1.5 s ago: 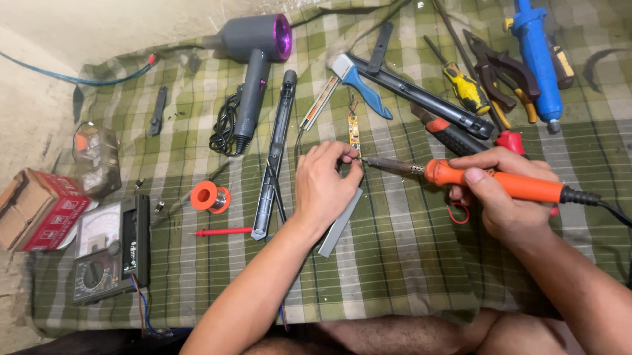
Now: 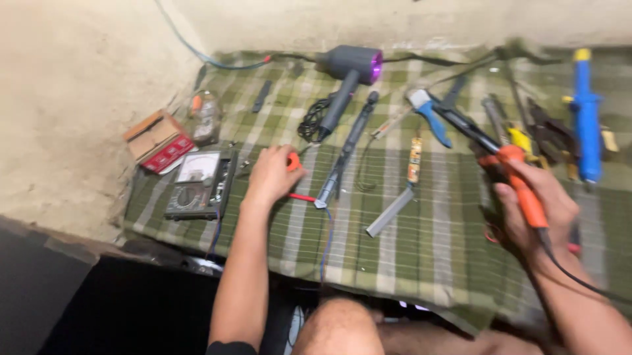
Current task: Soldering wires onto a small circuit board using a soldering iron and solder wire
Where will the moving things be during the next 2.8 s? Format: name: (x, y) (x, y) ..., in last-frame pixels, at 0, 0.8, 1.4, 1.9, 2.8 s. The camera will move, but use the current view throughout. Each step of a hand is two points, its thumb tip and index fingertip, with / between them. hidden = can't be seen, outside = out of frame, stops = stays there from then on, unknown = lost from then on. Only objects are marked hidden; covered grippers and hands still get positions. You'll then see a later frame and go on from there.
orange soldering iron: (517, 174) (481, 155) (545, 181) (520, 187) (512, 188)
orange solder wire spool: (291, 162) (438, 174) (398, 161) (402, 168) (403, 169)
left hand: (304, 170)/(294, 156) (449, 164)/(450, 162) (412, 157)/(403, 158) (411, 164)/(400, 171) (412, 165)/(400, 172)
right hand: (502, 186)/(511, 167) (471, 160)/(472, 140) (557, 175)/(548, 172) (524, 178)/(515, 181) (516, 179)/(509, 181)

